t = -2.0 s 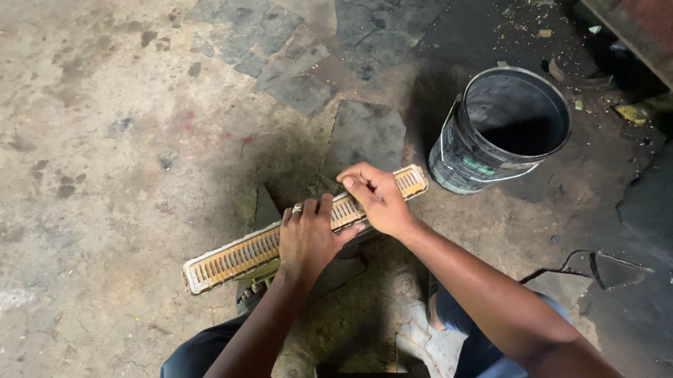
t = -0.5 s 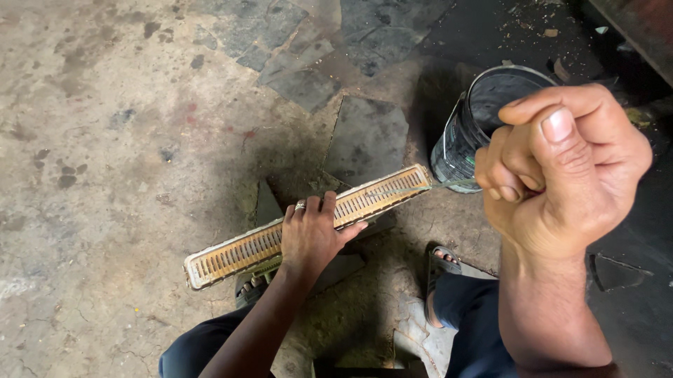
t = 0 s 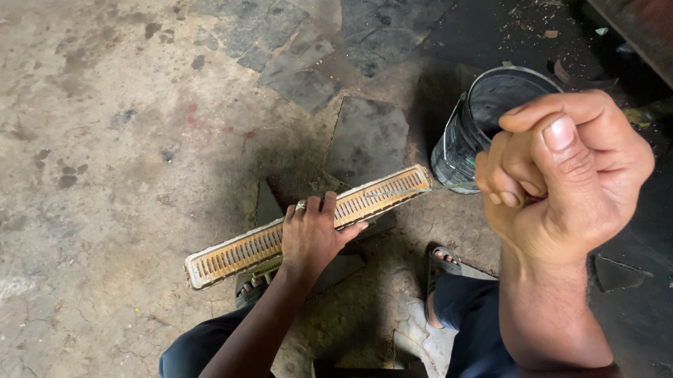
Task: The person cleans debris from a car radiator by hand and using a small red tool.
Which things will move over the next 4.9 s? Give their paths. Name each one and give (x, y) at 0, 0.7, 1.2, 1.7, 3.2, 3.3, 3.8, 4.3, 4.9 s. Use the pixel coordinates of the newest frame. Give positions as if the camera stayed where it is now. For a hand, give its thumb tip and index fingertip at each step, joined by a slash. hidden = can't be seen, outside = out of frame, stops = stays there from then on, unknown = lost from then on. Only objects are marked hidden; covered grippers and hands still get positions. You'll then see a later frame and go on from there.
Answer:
car radiator core: (308, 228) (307, 230) (308, 229) (305, 225) (302, 235) (299, 235) (298, 226) stops
red-handled cleaning rod: hidden hidden hidden (365, 189) (373, 171) (380, 182) (369, 169) (369, 187) (374, 171)
left hand: (363, 227)/(328, 197) (366, 227)/(331, 201) (364, 228)/(331, 197) (362, 224)/(338, 187) (389, 189)/(376, 154) (392, 194)/(384, 164) (383, 183)/(371, 153) (378, 195)/(375, 171) (387, 181)/(378, 154)
right hand: (566, 121)/(519, 124) (373, 141)/(360, 145) (343, 175)/(338, 177) (380, 223)/(378, 174) (385, 225)/(386, 185) (387, 224)/(385, 183) (383, 212)/(382, 176) stops

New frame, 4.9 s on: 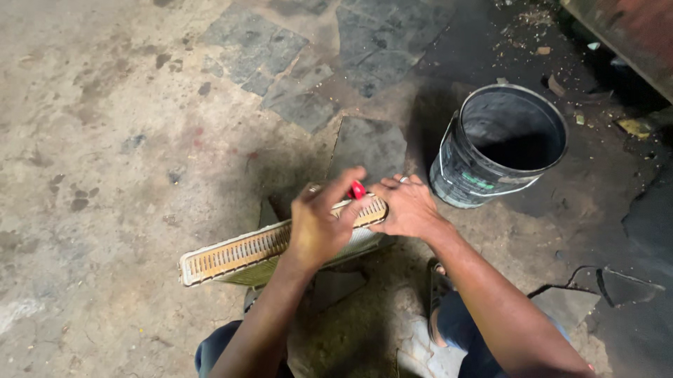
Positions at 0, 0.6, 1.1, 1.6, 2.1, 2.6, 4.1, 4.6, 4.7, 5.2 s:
car radiator core: (287, 244) (288, 246) (288, 248) (288, 246) (289, 244) (285, 246) (288, 242) (287, 246) (287, 244) (309, 237)
red-handled cleaning rod: (357, 190) (351, 187) (353, 209) (354, 184) (354, 207) (353, 173) (353, 205) (356, 166) (335, 134) (275, 186)
left hand: (369, 199)/(358, 174) (361, 199)/(351, 171) (359, 216)/(356, 198) (365, 193)/(351, 161) (363, 214)/(358, 192) (365, 181)/(352, 151) (362, 212)/(358, 191) (377, 174)/(356, 132) (362, 154)/(328, 110) (316, 182)/(267, 136)

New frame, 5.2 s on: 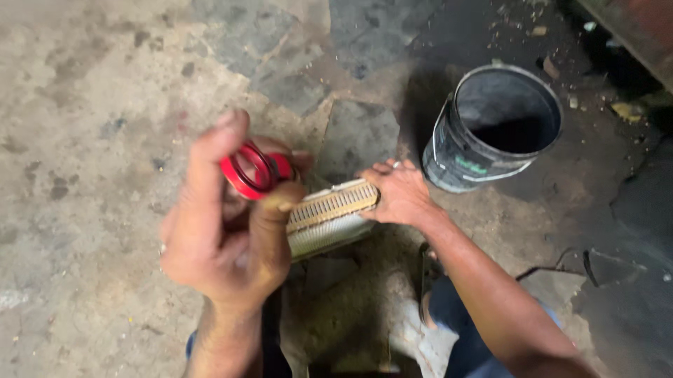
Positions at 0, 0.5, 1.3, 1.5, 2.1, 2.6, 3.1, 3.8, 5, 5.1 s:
car radiator core: (300, 220) (297, 220) (301, 220) (304, 220) (277, 229) (276, 228) (274, 227) (287, 229) stops
red-handled cleaning rod: (258, 171) (273, 154) (280, 149) (287, 150) (363, 161) (356, 175) (351, 175) hidden hidden hidden
left hand: (304, 169)/(242, 114) (309, 163)/(255, 111) (315, 161)/(267, 104) (321, 163)/(276, 106) (376, 169)/(365, 128) (362, 188)/(365, 159) (322, 219)/(296, 168) (323, 232)/(297, 193) (324, 235)/(295, 195) (324, 238)/(295, 197)
right hand: (364, 215)/(362, 175) (365, 215)/(362, 173) (366, 215)/(361, 174) (366, 215)/(361, 173) (362, 214)/(364, 172) (365, 212)/(368, 172) (364, 215)/(363, 171) (322, 156)/(314, 162) (313, 162)/(308, 165) (326, 149)/(319, 158)

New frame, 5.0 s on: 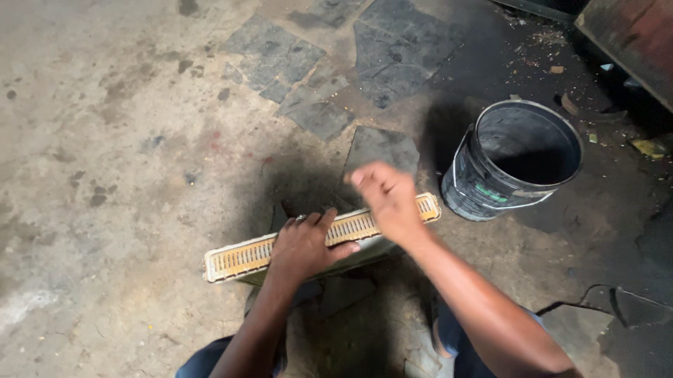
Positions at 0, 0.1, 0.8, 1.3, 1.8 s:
left hand: (356, 246)/(330, 209) (356, 249)/(330, 211) (354, 248)/(329, 209) (357, 248)/(331, 211) (342, 250)/(338, 230)
right hand: (355, 176)/(350, 179) (371, 165)/(363, 173) (351, 194)/(348, 195) (355, 170)/(351, 173) (348, 196)/(345, 195)

